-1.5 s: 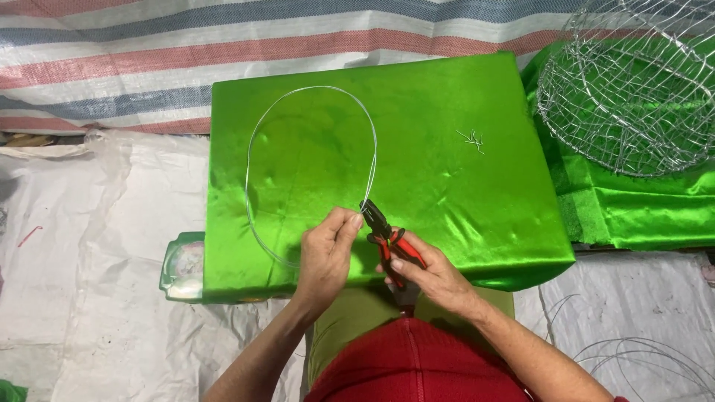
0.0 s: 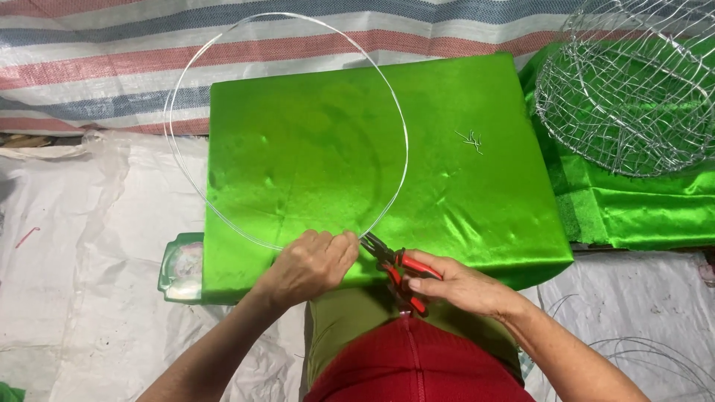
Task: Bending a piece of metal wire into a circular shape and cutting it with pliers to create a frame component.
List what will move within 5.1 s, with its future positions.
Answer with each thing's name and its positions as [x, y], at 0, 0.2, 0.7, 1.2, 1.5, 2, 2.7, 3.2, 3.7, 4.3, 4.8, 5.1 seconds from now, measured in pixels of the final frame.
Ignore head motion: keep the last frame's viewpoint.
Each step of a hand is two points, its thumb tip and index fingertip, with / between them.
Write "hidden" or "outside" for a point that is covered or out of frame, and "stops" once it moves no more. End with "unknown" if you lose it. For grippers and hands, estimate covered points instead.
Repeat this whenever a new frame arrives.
silver wire loop: [286, 132] [286, 126] [294, 128] [304, 139] [277, 119] [340, 183] [316, 179] [322, 188] [330, 184] [325, 165] [332, 161] [333, 164]
red and black pliers: [395, 266] [399, 266] [402, 261] [403, 255] [403, 246] [403, 247] [424, 245] [384, 205] [392, 207] [409, 235] [406, 258] [404, 256]
left hand: [350, 245]/[353, 239] [351, 248]/[355, 239] [356, 250]/[359, 240] [358, 245]/[360, 246] [364, 236]/[371, 238] [359, 232]/[374, 234] [341, 222]/[355, 224] [358, 226]/[369, 223] [365, 225]/[371, 224] [354, 203]/[361, 211] [354, 210]/[354, 224] [352, 219]/[354, 231]
right hand: [409, 284]/[390, 254] [408, 285]/[391, 255] [408, 286]/[395, 255] [411, 280]/[397, 245] [409, 271]/[397, 234] [410, 274]/[392, 241] [434, 268]/[416, 236] [377, 226]/[383, 201] [386, 226]/[388, 208] [407, 258]/[401, 246] [412, 276]/[392, 272] [409, 274]/[392, 269]

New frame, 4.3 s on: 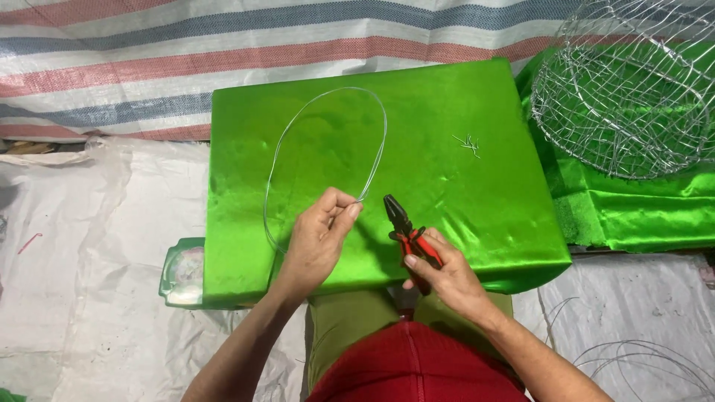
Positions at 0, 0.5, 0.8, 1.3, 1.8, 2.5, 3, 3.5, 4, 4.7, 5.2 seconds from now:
silver wire loop: [325, 170] [333, 166] [333, 169] [292, 117] [345, 119] [468, 175] [475, 193] [319, 122] [386, 123] [378, 119] [385, 122]
red and black pliers: [409, 238] [406, 261] [404, 259] [420, 258] [406, 276] [412, 281] [412, 287] [416, 285] [415, 257] stops
left hand: [354, 207]/[361, 215] [355, 214]/[355, 228] [353, 222]/[355, 235] [342, 250]/[341, 251] [338, 270]/[338, 259] [345, 267]/[325, 269] [351, 275]/[333, 273] [360, 268]/[356, 266] [348, 282]/[353, 268] [355, 278]/[356, 267] [358, 278]/[356, 271]
right hand: [407, 261]/[401, 250] [412, 279]/[393, 275] [409, 277]/[392, 272] [429, 278]/[423, 281] [416, 284]/[399, 285] [425, 289]/[403, 294] [424, 295]/[404, 308] [425, 307]/[411, 310] [438, 277]/[426, 261] [448, 266]/[432, 256] [450, 266]/[434, 255]

